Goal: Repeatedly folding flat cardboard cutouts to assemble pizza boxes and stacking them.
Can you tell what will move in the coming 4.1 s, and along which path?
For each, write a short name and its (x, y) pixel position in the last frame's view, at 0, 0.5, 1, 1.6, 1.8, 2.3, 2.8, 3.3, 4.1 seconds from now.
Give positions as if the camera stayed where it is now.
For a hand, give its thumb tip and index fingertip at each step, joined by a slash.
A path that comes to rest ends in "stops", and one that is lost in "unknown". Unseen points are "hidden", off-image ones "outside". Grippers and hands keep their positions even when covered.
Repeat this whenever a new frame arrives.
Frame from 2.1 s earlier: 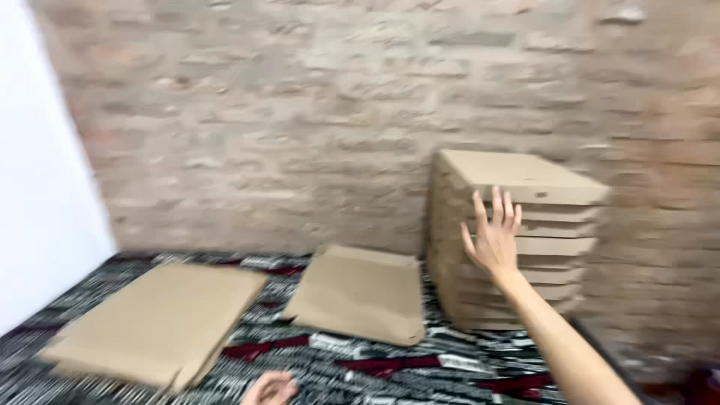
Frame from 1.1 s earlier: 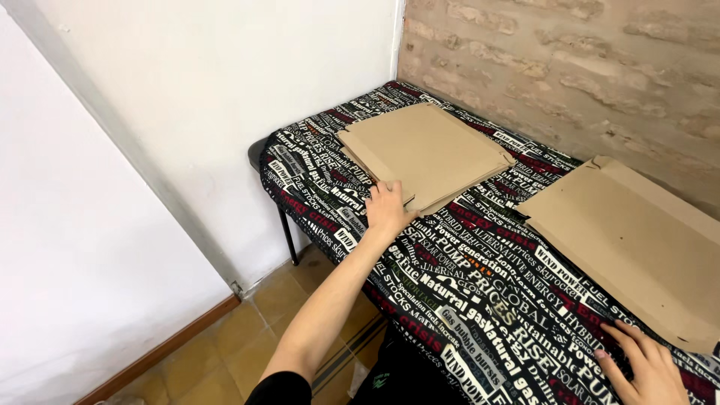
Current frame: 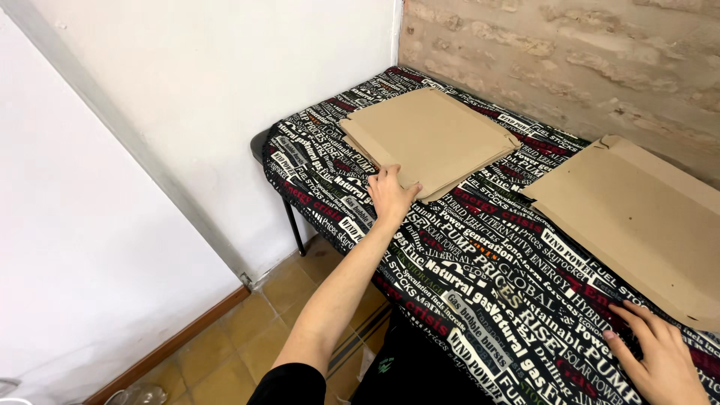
brown cardboard pizza box base: (429, 141) (434, 138) (432, 134) (430, 126) (432, 128) (431, 125) (432, 124) (436, 83) (580, 271)
left hand: (421, 185)/(399, 166) (428, 186)/(418, 170) (413, 180)/(392, 165) (382, 187)/(372, 159) (383, 187)/(372, 159) (395, 171)/(386, 161) (391, 172)/(377, 158) (396, 162)/(388, 139) (655, 137)/(718, 156)
right hand: (608, 333)/(611, 307) (608, 332)/(614, 306) (445, 208)/(447, 191) (413, 167)/(419, 173) (416, 164)/(420, 171) (402, 178)/(407, 175) (403, 168)/(405, 170) (478, 99)/(473, 104) outside

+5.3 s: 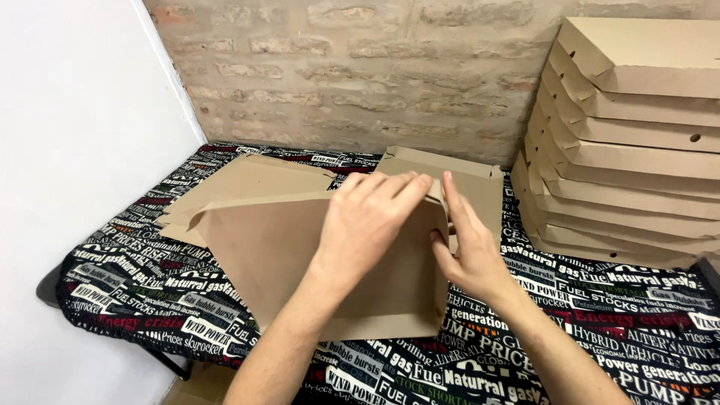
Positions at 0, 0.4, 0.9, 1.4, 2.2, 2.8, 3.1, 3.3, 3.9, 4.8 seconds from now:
brown cardboard pizza box base: (332, 264) (352, 205) (376, 242) (337, 232) (378, 238) (338, 238) (331, 241) (359, 208) (339, 231) (311, 229)
left hand: (411, 187)/(423, 181) (248, 113)/(263, 82) (296, 196)/(302, 165) (419, 201)/(440, 183) (328, 182)/(335, 174) (431, 202)/(446, 200) (418, 186)/(431, 182) (306, 133)/(334, 108) (414, 202)/(432, 204) (386, 172)/(398, 165)
right hand: (438, 236)/(449, 174) (498, 204)/(494, 175) (464, 204)/(457, 196) (411, 258)/(453, 180) (467, 200)/(459, 187) (456, 222)/(445, 172) (442, 231)/(469, 162) (466, 220)/(452, 182) (448, 211)/(438, 204) (434, 238)/(428, 181)

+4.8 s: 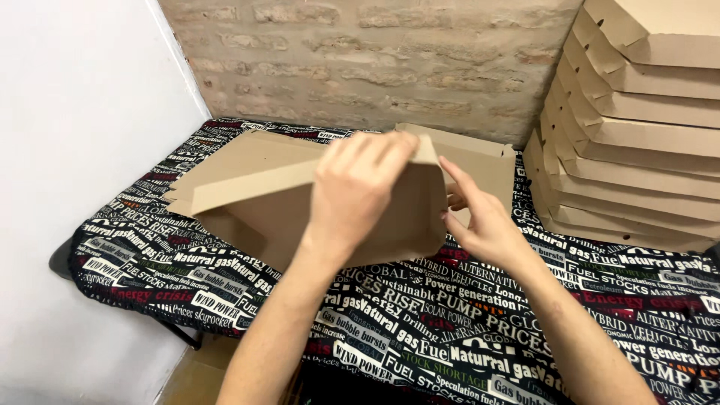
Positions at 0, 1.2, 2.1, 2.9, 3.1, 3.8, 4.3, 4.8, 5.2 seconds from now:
brown cardboard pizza box base: (321, 208) (422, 240) (441, 221) stops
brown cardboard pizza box lid: (248, 166) (248, 166) (256, 184) (248, 170) (232, 160) (282, 227) (325, 241) (343, 235) (331, 232)
left hand: (399, 149)/(411, 142) (231, 216)/(238, 203) (315, 224)/(289, 214) (287, 206)/(287, 190) (259, 155)/(259, 148) (312, 104)/(362, 60) (396, 181)/(415, 167) (432, 178)/(450, 183) (432, 182)/(442, 178)
right hand: (445, 218)/(440, 159) (510, 270)/(524, 252) (514, 272)/(533, 264) (485, 280)/(491, 264) (461, 287)/(456, 264) (381, 163)/(378, 167) (465, 195)/(469, 160) (485, 187)/(467, 175) (445, 213)/(462, 147)

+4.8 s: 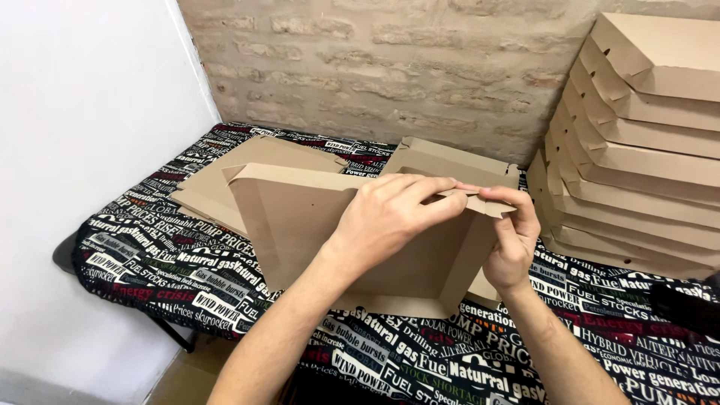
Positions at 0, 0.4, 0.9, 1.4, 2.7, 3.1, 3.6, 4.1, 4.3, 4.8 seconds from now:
brown cardboard pizza box lid: (354, 242) (343, 239) (369, 197) (378, 235) (352, 240) (338, 238) (359, 212) (369, 237) stops
left hand: (443, 191)/(460, 197) (442, 195)/(452, 192) (282, 107)/(290, 94) (308, 182)/(318, 166) (460, 198)/(467, 204) (430, 176)/(441, 171) (254, 141)/(255, 120) (251, 178)/(248, 169) (257, 187)/(234, 157) (260, 182)/(251, 162)
right hand: (494, 203)/(476, 190) (453, 226)/(473, 163) (505, 212)/(495, 181) (481, 198)/(468, 187) (495, 224)/(475, 190) (455, 233)/(464, 172) (512, 201)/(507, 189) (478, 210)/(481, 194) (471, 212)/(470, 200) (472, 211)/(473, 197)

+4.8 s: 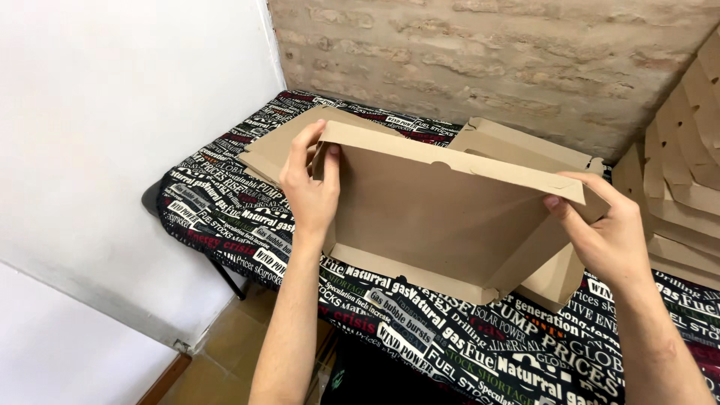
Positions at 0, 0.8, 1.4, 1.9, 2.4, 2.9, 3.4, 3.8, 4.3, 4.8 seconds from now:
brown cardboard pizza box base: (554, 276) (554, 276) (554, 276) (554, 276) (554, 276) (554, 276) (554, 276) (554, 276) (504, 210) (491, 213)
brown cardboard pizza box lid: (436, 214) (431, 216) (398, 173) (403, 184) (433, 216) (410, 217) (415, 213) (419, 185) (513, 111) (499, 156)
left hand: (329, 145)/(323, 125) (311, 146)/(319, 128) (257, 139)/(258, 117) (475, 194)/(500, 175) (466, 164)/(516, 161) (508, 177)/(523, 177) (425, 176)/(441, 152) (301, 137)/(327, 119) (395, 124)/(413, 100) (405, 150)/(425, 144)
right hand: (550, 198)/(553, 184) (539, 208)/(546, 191) (508, 225)/(499, 220) (524, 202)/(516, 187) (560, 183)/(567, 177) (528, 205)/(524, 164) (523, 237)/(521, 224) (545, 212)/(543, 206) (555, 256)/(590, 229) (542, 296)/(547, 290)

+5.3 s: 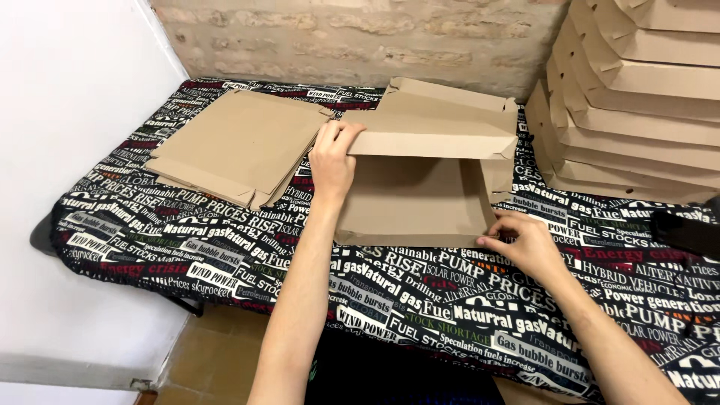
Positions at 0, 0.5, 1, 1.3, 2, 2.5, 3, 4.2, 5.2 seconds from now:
brown cardboard pizza box base: (414, 197) (412, 188) (414, 224) hidden hidden hidden hidden hidden hidden
brown cardboard pizza box lid: (425, 129) (420, 127) (415, 165) (414, 170) (419, 174) (422, 173) (427, 180) (442, 190) (459, 209)
left hand: (341, 139)/(363, 130) (333, 131)/(347, 120) (348, 201)/(356, 190) (346, 219)/(348, 196) (336, 228)/(357, 202) (365, 234)/(368, 208) (369, 226)/(364, 214) (362, 206)/(331, 174) (388, 240)/(362, 196)
right hand: (484, 242)/(490, 234) (480, 219)/(494, 213) (478, 223)/(497, 216) (481, 220)/(505, 204) (489, 225)/(491, 190) (505, 221)/(498, 198) (487, 188)/(497, 200) (537, 215)/(523, 171) (536, 219)/(526, 192)

